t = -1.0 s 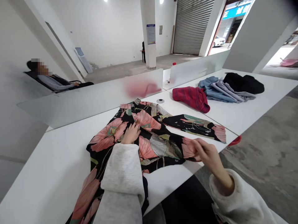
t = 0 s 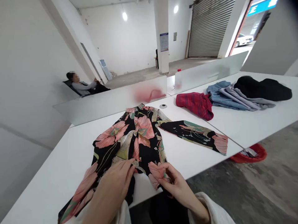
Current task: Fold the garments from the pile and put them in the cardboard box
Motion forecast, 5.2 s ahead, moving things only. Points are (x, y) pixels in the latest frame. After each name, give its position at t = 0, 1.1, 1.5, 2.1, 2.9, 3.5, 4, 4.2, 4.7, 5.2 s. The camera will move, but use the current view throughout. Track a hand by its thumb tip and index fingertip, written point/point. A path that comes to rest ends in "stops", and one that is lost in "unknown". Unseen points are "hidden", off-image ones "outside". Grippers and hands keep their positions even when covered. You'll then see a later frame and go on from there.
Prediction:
black floral shirt: (134, 144) (134, 149) (139, 150) (139, 154) stops
left hand: (132, 167)/(137, 162) (139, 180)/(143, 163) (145, 186)/(149, 174) (146, 198)/(153, 196) (119, 187)/(115, 174) (125, 198)/(124, 181) (122, 205)/(126, 194) (108, 189)/(106, 181) (116, 194)/(116, 197) (128, 186)/(129, 188)
right hand: (159, 178)/(157, 171) (184, 172)/(170, 165) (189, 165)/(174, 156) (203, 172)/(191, 162) (159, 192)/(148, 179) (156, 193)/(148, 189) (168, 177)/(157, 167) (168, 178)/(154, 173) (156, 183)/(146, 178) (149, 196)/(140, 196)

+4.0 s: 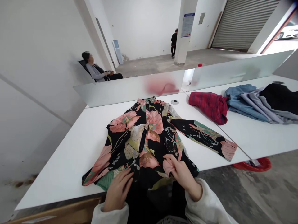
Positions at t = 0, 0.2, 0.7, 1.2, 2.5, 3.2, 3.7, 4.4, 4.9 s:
left hand: (130, 180)/(133, 173) (119, 166)/(117, 160) (126, 171)/(125, 173) (135, 167)/(136, 169) (132, 161)/(134, 159) (123, 161)/(124, 159) (141, 174)/(147, 164) (125, 170)/(127, 161) (144, 166)/(146, 155)
right hand: (171, 168)/(162, 158) (171, 168)/(159, 162) (160, 170)/(151, 165) (152, 179)/(145, 177) (166, 167)/(156, 164) (158, 175)/(146, 169) (147, 181)/(146, 178) (217, 141)/(222, 136) (226, 151)/(230, 152)

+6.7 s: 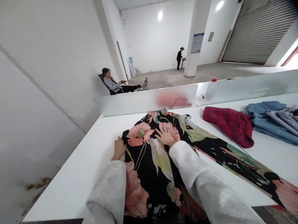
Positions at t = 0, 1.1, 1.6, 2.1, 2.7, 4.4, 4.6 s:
left hand: (127, 139)/(127, 137) (70, 150)/(71, 147) unknown

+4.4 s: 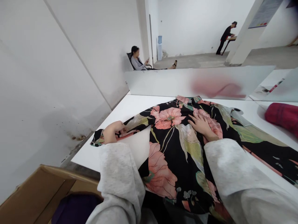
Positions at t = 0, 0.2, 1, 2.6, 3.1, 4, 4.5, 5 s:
black floral shirt: (184, 144) (185, 144) (185, 144) (183, 144) (185, 145) (188, 146) (183, 148) (192, 150)
left hand: (127, 127)/(125, 130) (130, 128)/(127, 130) (131, 122)/(130, 120) (99, 116)/(101, 110) unknown

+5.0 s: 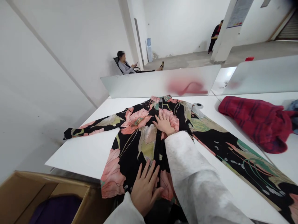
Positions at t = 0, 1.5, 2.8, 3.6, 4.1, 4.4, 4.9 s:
black floral shirt: (150, 143) (156, 146) (152, 149) (156, 147) (160, 145) (160, 146) (154, 149)
left hand: (162, 188)/(160, 167) (171, 183)/(175, 171) (144, 163)/(154, 156) (72, 142)/(69, 135) (88, 132)/(82, 132) (81, 136)/(75, 133) (118, 121)/(118, 114)
right hand: (154, 122)/(156, 115) outside (176, 122)/(175, 115) (177, 128)/(176, 122) stops

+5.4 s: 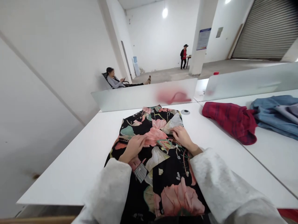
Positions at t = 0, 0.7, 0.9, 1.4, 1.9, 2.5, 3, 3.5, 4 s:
left hand: (144, 140)/(148, 137) (132, 141)/(131, 134) (132, 141)/(131, 134) (133, 141)/(130, 134) (132, 141)/(131, 135) (132, 139)/(132, 136) (130, 137)/(131, 134) (130, 137)/(130, 134) (135, 142)/(139, 138)
right hand: (173, 131)/(169, 132) (170, 136)/(168, 136) (171, 135)/(168, 137) (169, 142)/(165, 139) (166, 143)/(163, 137) (164, 150)/(159, 140) (166, 139)/(163, 137) (176, 151)/(169, 148) (182, 142)/(177, 138)

